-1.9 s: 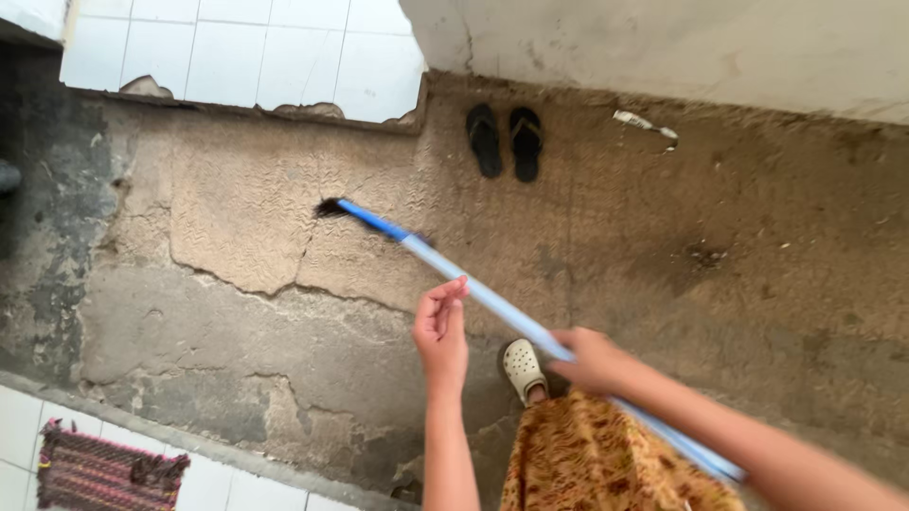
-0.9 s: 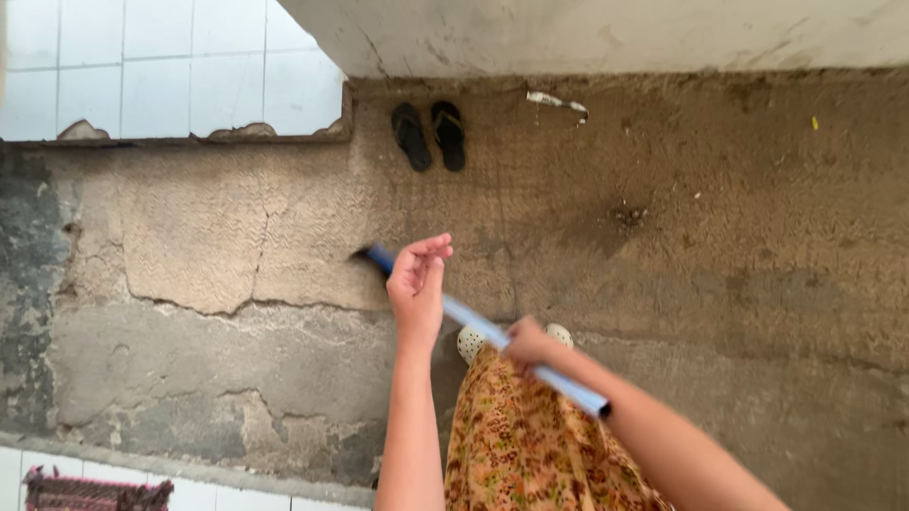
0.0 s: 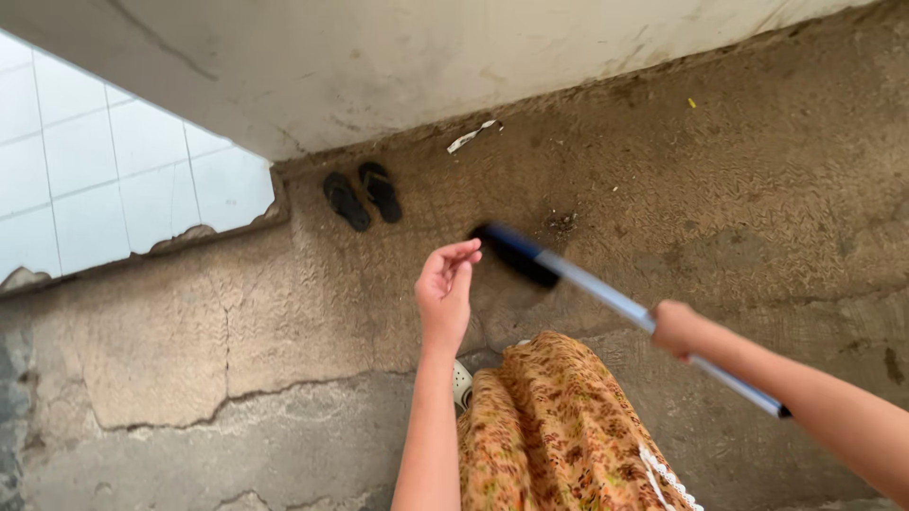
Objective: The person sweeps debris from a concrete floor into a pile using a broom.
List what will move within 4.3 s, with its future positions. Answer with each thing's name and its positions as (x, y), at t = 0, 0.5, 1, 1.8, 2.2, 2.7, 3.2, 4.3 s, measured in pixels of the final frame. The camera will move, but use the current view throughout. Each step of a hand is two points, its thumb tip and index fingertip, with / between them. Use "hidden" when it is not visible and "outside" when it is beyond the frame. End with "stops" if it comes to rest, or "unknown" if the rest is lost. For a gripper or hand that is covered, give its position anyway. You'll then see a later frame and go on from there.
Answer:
blue broom with black bristles: (589, 285) (586, 295) (622, 231) (567, 255) (599, 215) (336, 213) (299, 178) (329, 246)
pair of black flip-flops: (362, 197) (362, 197) (362, 197) (362, 197) (362, 197) (362, 197) (362, 197) (386, 197)
left hand: (468, 262)/(470, 248) (493, 249)/(497, 234) (520, 244)/(526, 229) (484, 243)/(487, 226) (472, 259)/(478, 243) (350, 232)/(350, 221) (286, 227)/(290, 215) (374, 239)/(372, 240)
right hand: (660, 338)/(650, 326) (676, 366)/(660, 340) (670, 320)/(665, 295) (642, 319)/(629, 292) (639, 276)/(639, 269) (405, 249)/(393, 234) (346, 214)/(339, 202) (395, 205)/(408, 195)

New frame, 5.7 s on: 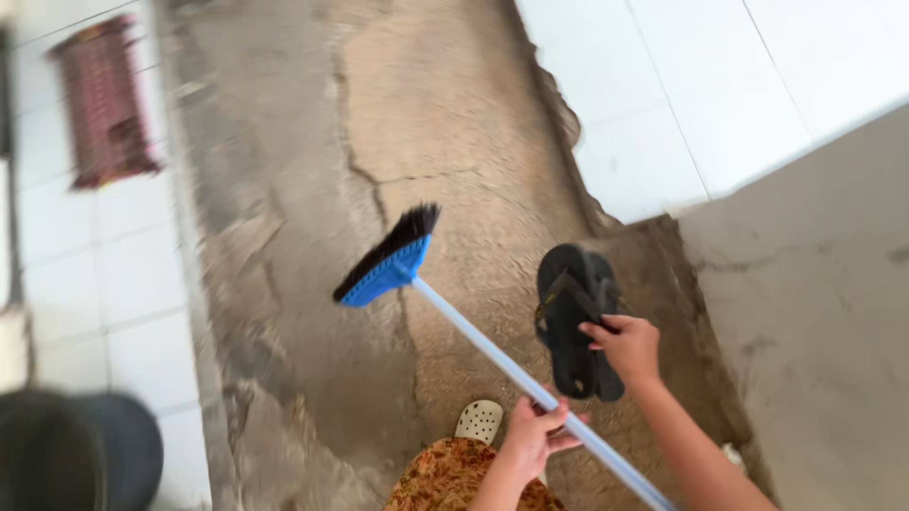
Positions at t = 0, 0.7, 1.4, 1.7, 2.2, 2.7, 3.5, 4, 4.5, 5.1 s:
blue broom with black bristles: (483, 342) outside outside outside outside (497, 375) (681, 387) (658, 376) (639, 296) (646, 401)
pair of black flip-flops: (579, 321) (387, 358) (305, 463) (305, 463) (305, 463) (305, 463) (305, 463) hidden hidden hidden
left hand: (562, 406)/(550, 395) outside outside outside outside (487, 480)/(483, 439) (616, 450)/(614, 430) (584, 422)/(584, 404) (553, 397)/(557, 382) (583, 442)/(588, 418)
right hand: (583, 326)/(592, 321) (305, 466)/(322, 444) outside outside outside (511, 434)/(517, 434) (678, 464)/(666, 453) (651, 422)/(643, 415) (638, 350)/(624, 356) outside/(642, 496)

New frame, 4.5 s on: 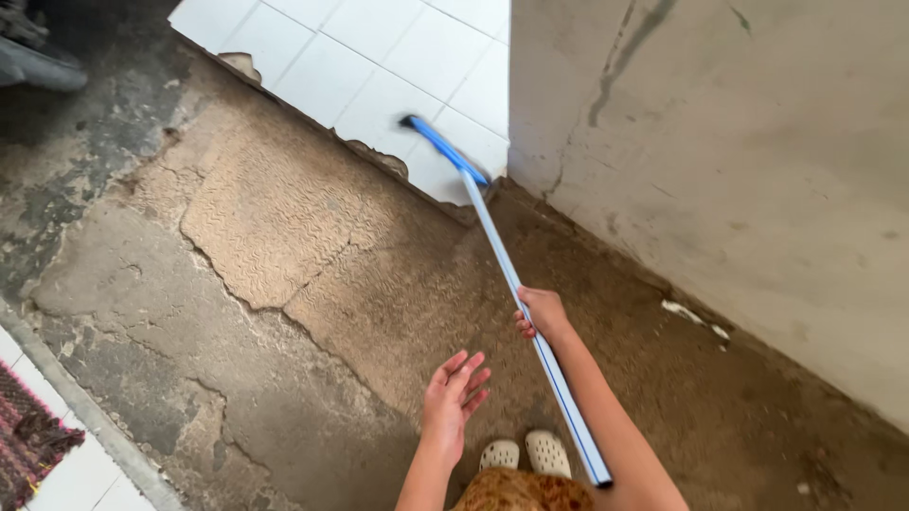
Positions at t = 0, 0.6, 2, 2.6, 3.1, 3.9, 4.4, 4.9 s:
blue broom with black bristles: (498, 250) (532, 320) (575, 196) (571, 192) (606, 193) (562, 202) (491, 239) (479, 242)
left hand: (463, 368)/(465, 355) (506, 382)/(503, 362) (618, 209)/(612, 202) (602, 207)/(603, 200) (658, 216)/(657, 208) (593, 242)/(591, 250) (533, 281)/(527, 278) (517, 292)/(508, 295)
right hand: (525, 286)/(522, 297) (577, 399)/(579, 386) (832, 190)/(815, 217) (787, 147)/(778, 181) outside (567, 296)/(607, 322) (399, 307)/(439, 327) (408, 364)/(450, 368)

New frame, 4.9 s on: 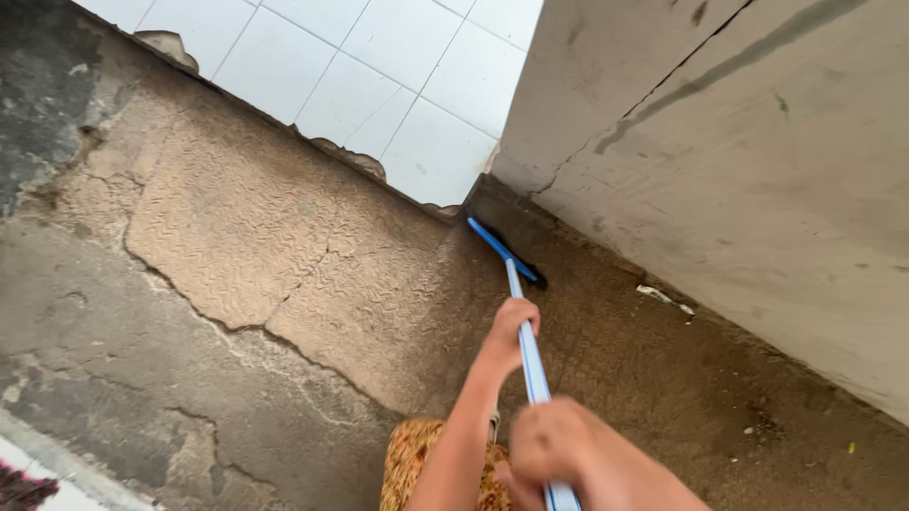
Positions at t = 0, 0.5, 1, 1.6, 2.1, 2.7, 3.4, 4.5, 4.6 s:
blue broom with black bristles: (520, 305) (495, 338) (566, 351) (636, 391) (764, 453) (641, 399) (830, 506) outside outside
white strip of litter: (665, 298) (665, 298) (665, 298) (665, 298) (706, 316) (754, 381) (754, 381) (816, 417) (865, 428)
left hand: (538, 326)/(530, 330) (520, 364)/(509, 365) (558, 386)/(556, 382) (613, 414)/(602, 425) (723, 467)/(708, 465) (659, 440)/(683, 444) outside outside outside
right hand: (528, 507)/(569, 508) (540, 492)/outside outside outside outside (648, 497)/(645, 451) outside outside outside

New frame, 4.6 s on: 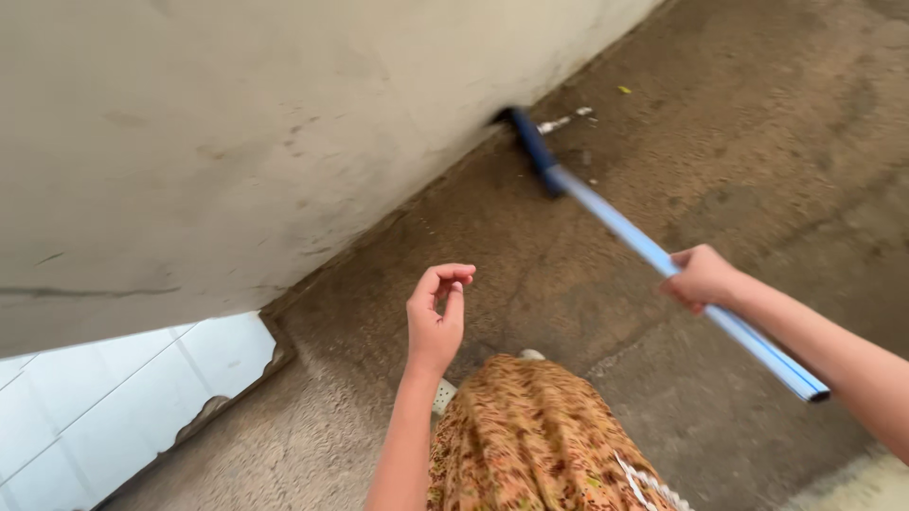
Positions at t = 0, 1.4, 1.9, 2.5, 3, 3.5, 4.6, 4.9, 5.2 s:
blue broom with black bristles: (618, 224) (583, 191) (642, 224) (594, 200) (694, 276) (691, 182) (873, 163) (893, 201) (810, 103)
small pile of dirt and debris: hidden (576, 151) (607, 116) stops
left hand: (456, 282)/(467, 273) (483, 125)/(493, 122) (542, 147)/(553, 145) (542, 156)/(552, 157) (595, 127)/(605, 128) (724, 109)/(736, 106) (897, 110)/outside outside (901, 39)/outside
right hand: (664, 287)/(662, 274) (595, 251)/(594, 253) (630, 291)/(629, 300) (566, 232)/(565, 240) (632, 298)/(631, 307) (681, 232)/(676, 233) (866, 239)/(859, 235) (841, 228)/(843, 239) (803, 151)/(793, 158)

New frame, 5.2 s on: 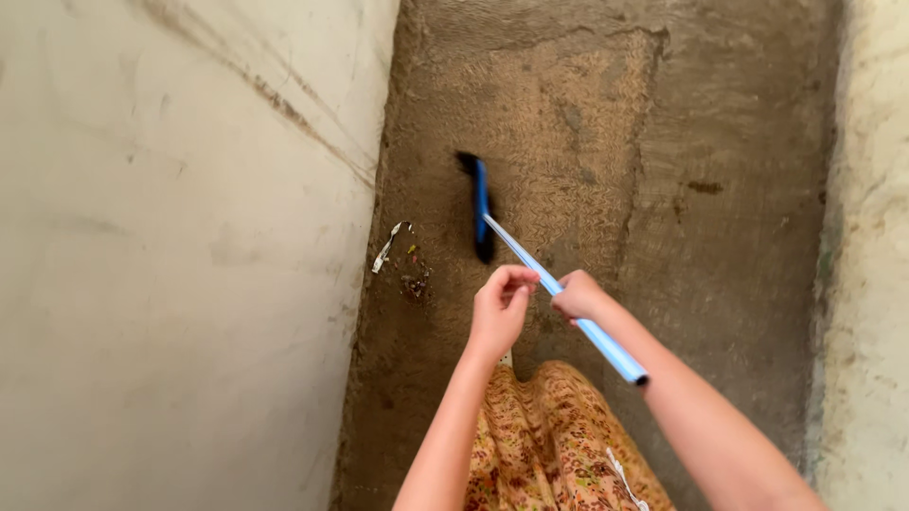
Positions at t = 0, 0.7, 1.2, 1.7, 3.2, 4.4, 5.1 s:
blue broom with black bristles: (527, 258) (830, 231) (661, 152) (837, 98) (530, 83) (428, 204) (448, 137)
white strip of litter: (386, 247) (386, 247) (386, 247) (386, 247) (419, 182) (416, 137) (416, 137)
left hand: (526, 287)/(532, 278) (767, 221)/(781, 217) (761, 167)/(782, 150) (785, 92)/(806, 78) (578, 45)/(568, 29) (489, 203)/(451, 204) (484, 99)/(450, 117)
right hand: (554, 305)/(554, 304) (799, 272)/(811, 275) (722, 215)/(710, 206) (815, 146)/(823, 148) (600, 40)/(596, 47) (493, 124)/(461, 150) (487, 92)/(485, 102)

